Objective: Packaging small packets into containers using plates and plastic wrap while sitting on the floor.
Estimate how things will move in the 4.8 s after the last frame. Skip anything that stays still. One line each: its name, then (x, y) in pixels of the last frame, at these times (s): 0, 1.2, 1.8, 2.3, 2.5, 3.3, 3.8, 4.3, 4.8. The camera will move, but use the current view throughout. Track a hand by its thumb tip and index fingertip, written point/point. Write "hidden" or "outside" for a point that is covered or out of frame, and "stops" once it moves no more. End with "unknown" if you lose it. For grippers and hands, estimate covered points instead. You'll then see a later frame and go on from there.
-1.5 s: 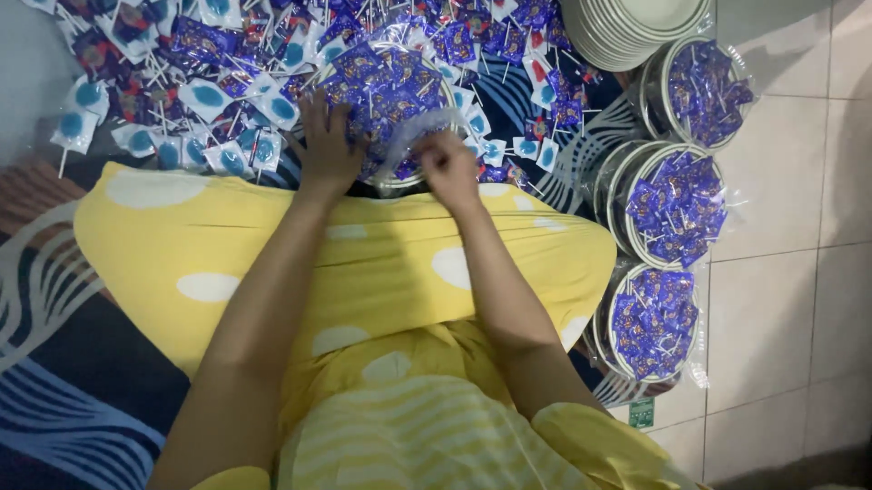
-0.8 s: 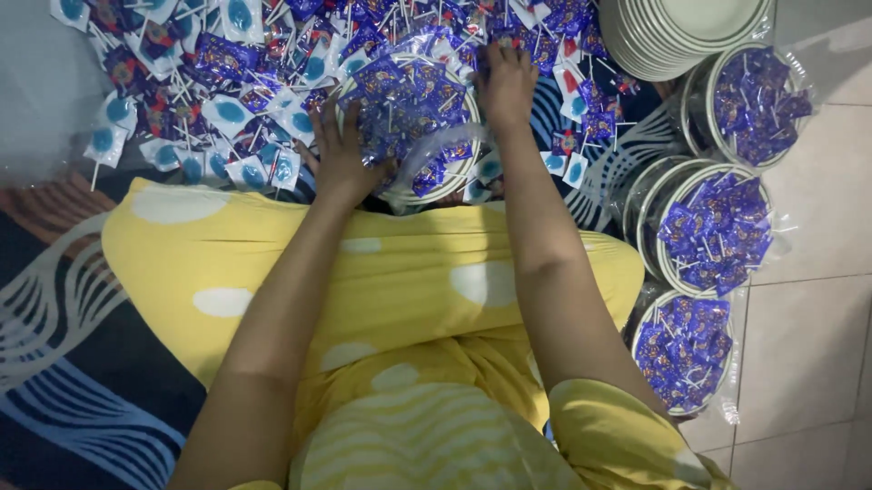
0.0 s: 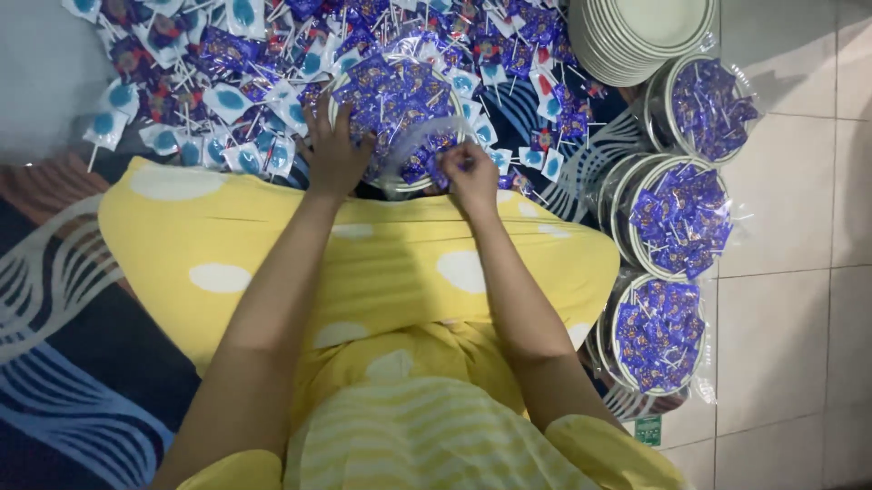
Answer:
red lollipop in wrapper: hidden hidden hidden (507, 106) (470, 162) hidden hidden hidden hidden
red lollipop in purple wrapper: hidden hidden hidden hidden hidden hidden hidden (511, 121) (450, 153)
left hand: (373, 131)/(352, 105) (385, 150)/(350, 107) (382, 140)/(349, 103) (380, 148)/(347, 106) (381, 152)/(350, 108) (395, 148)/(403, 110) (408, 167)/(414, 141) (404, 161)/(393, 132) (403, 167)/(406, 171)
right hand: (444, 162)/(447, 160) (455, 138)/(456, 138) (499, 103)/(517, 82) (513, 126)/(515, 120) (472, 175)/(465, 159) (472, 138)/(457, 130) (524, 87)/(543, 44) (513, 129)/(516, 112) (450, 163)/(444, 148)

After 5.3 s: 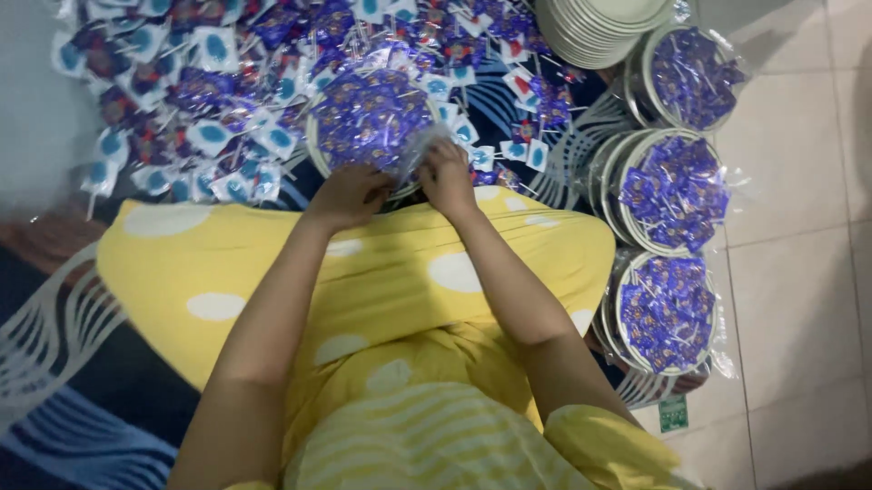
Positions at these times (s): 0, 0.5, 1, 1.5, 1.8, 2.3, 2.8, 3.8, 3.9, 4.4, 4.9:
purple wrapped lollipop: hidden (556, 108) (550, 94) (418, 152) hidden hidden hidden hidden hidden hidden hidden
purple wrapped lollipop: hidden hidden hidden hidden hidden hidden hidden hidden hidden (487, 131) (508, 126)
left hand: (384, 202)/(390, 190) (370, 157)/(368, 148) (360, 153)/(347, 120) (374, 188)/(350, 129) (378, 189)/(359, 129) stops
right hand: (422, 170)/(419, 161) (576, 131)/(591, 91) (550, 111)/(557, 105) (413, 171)/(406, 160) (425, 146)/(422, 143) (431, 164)/(418, 144) (421, 167)/(421, 146) (447, 120)/(449, 114) (497, 83)/(497, 72) (497, 123)/(494, 110) (510, 132)/(518, 114)

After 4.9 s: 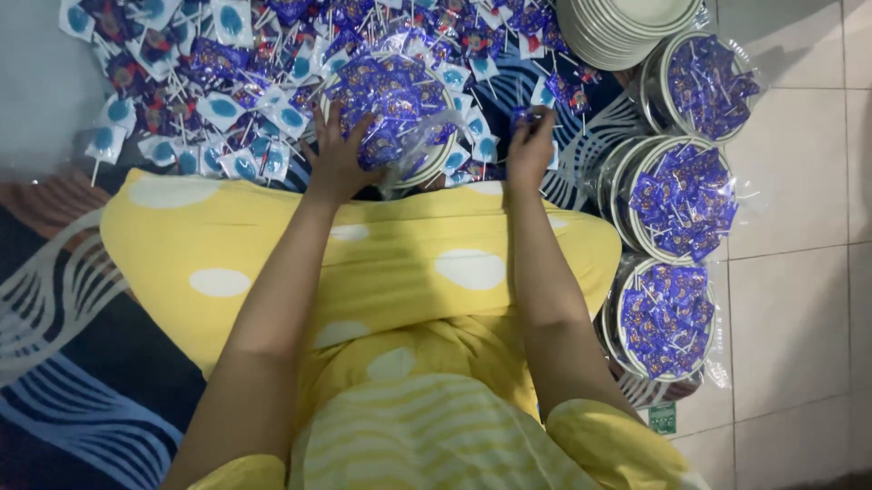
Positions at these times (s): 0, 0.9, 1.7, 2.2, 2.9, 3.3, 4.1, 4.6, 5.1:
purple wrapped lollipop: (525, 120) (430, 144) hidden hidden hidden hidden hidden hidden hidden
right hand: (526, 126)/(536, 108) (447, 148)/(435, 137) (507, 77)/(495, 48) (531, 125)/(538, 102) (428, 158)/(433, 155) (423, 171)/(416, 159) (550, 109)/(575, 74) (546, 107)/(547, 100) (431, 157)/(423, 147)

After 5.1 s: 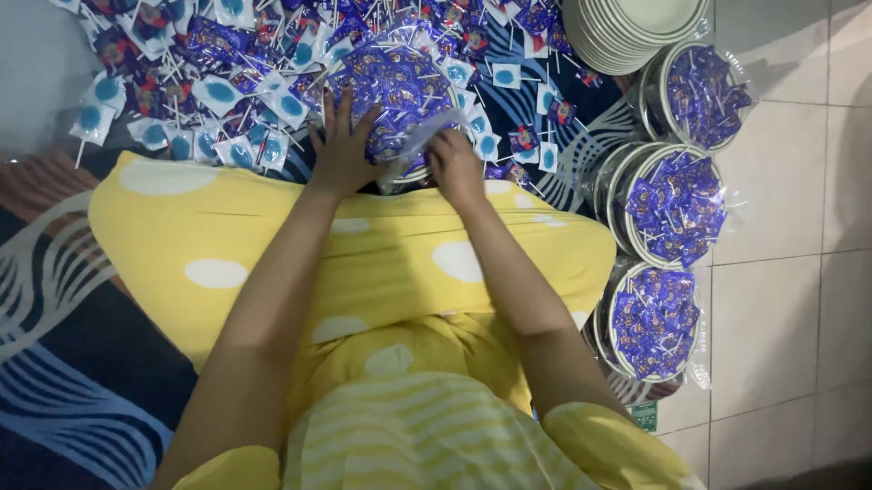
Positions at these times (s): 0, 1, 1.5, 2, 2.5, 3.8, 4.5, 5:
purple wrapped lollipop: hidden hidden (541, 80) (530, 111) (419, 155) hidden hidden hidden
purple wrapped lollipop: hidden hidden hidden hidden hidden hidden (518, 83) (491, 145)
left hand: (400, 166)/(379, 107) (393, 167)/(377, 110) (397, 165)/(382, 108) (390, 154)/(375, 109) (389, 163)/(351, 100) (396, 138)/(350, 73) (399, 131)/(353, 75) (379, 120)/(349, 88)
right hand: (432, 153)/(426, 143) (508, 75)/(533, 45) (519, 90)/(541, 83) (549, 114)/(549, 110) (426, 158)/(433, 145) (537, 56)/(540, 5) (508, 89)/(524, 67) (495, 153)/(486, 144)

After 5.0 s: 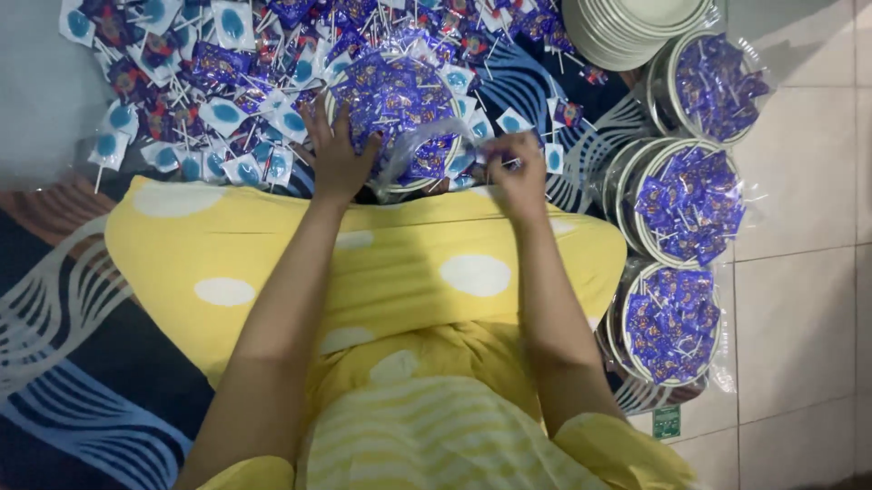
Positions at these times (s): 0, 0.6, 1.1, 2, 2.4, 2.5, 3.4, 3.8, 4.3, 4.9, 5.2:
clear plastic bag: (405, 136) (405, 136) (407, 145) (399, 137) (399, 143) (399, 150) (398, 152) (398, 152) (400, 153) stops
purple wrapped lollipop: (490, 152) (431, 153) hidden hidden hidden hidden hidden hidden hidden hidden hidden
left hand: (379, 134)/(348, 104) (406, 160)/(379, 116) (374, 195)/(374, 177) (336, 147)/(325, 133) (354, 163)/(346, 150) (328, 158)/(325, 158) (342, 168)/(340, 155) (334, 175)/(326, 165) (331, 169)/(328, 159) (334, 183)/(325, 174) (324, 196)/(330, 181)
right hand: (495, 160)/(485, 152) (447, 153)/(439, 147) (466, 148)/(470, 135) (456, 162)/(459, 154) (441, 170)/(448, 153) (464, 169)/(461, 160) (450, 178)/(451, 168) (451, 176)/(458, 168) (474, 167)/(476, 160) (463, 184)/(469, 175) (486, 186)/(483, 185)

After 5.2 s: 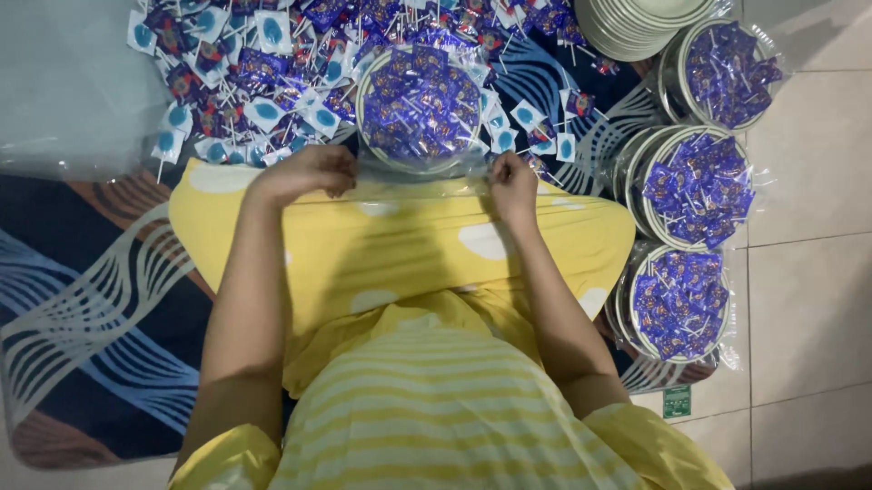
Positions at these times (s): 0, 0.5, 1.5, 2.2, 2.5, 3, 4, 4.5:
cream plate filled with purple lollipops: (420, 109) (420, 109) (340, 15) outside (371, 23) (428, 65) (493, 123) (659, 107)
clear plastic bag: (420, 152) (421, 149) (409, 70) (405, 74) (408, 94) (426, 93) (487, 132) (661, 112)
left hand: (353, 186)/(358, 173) (374, 106)/(379, 120) (315, 76)/(309, 68) (299, 58)/(295, 48) (313, 66)/(312, 51) (352, 81)/(356, 73) (410, 151)/(421, 135) (608, 52)/(601, 54)
right hand: (498, 175)/(495, 174) (495, 182)/(488, 174) (425, 167)/(431, 165) (440, 203)/(482, 159) (573, 98)/(595, 63) (516, 70)/(478, 89) (580, 122)/(571, 97) (732, 146)/(774, 124)

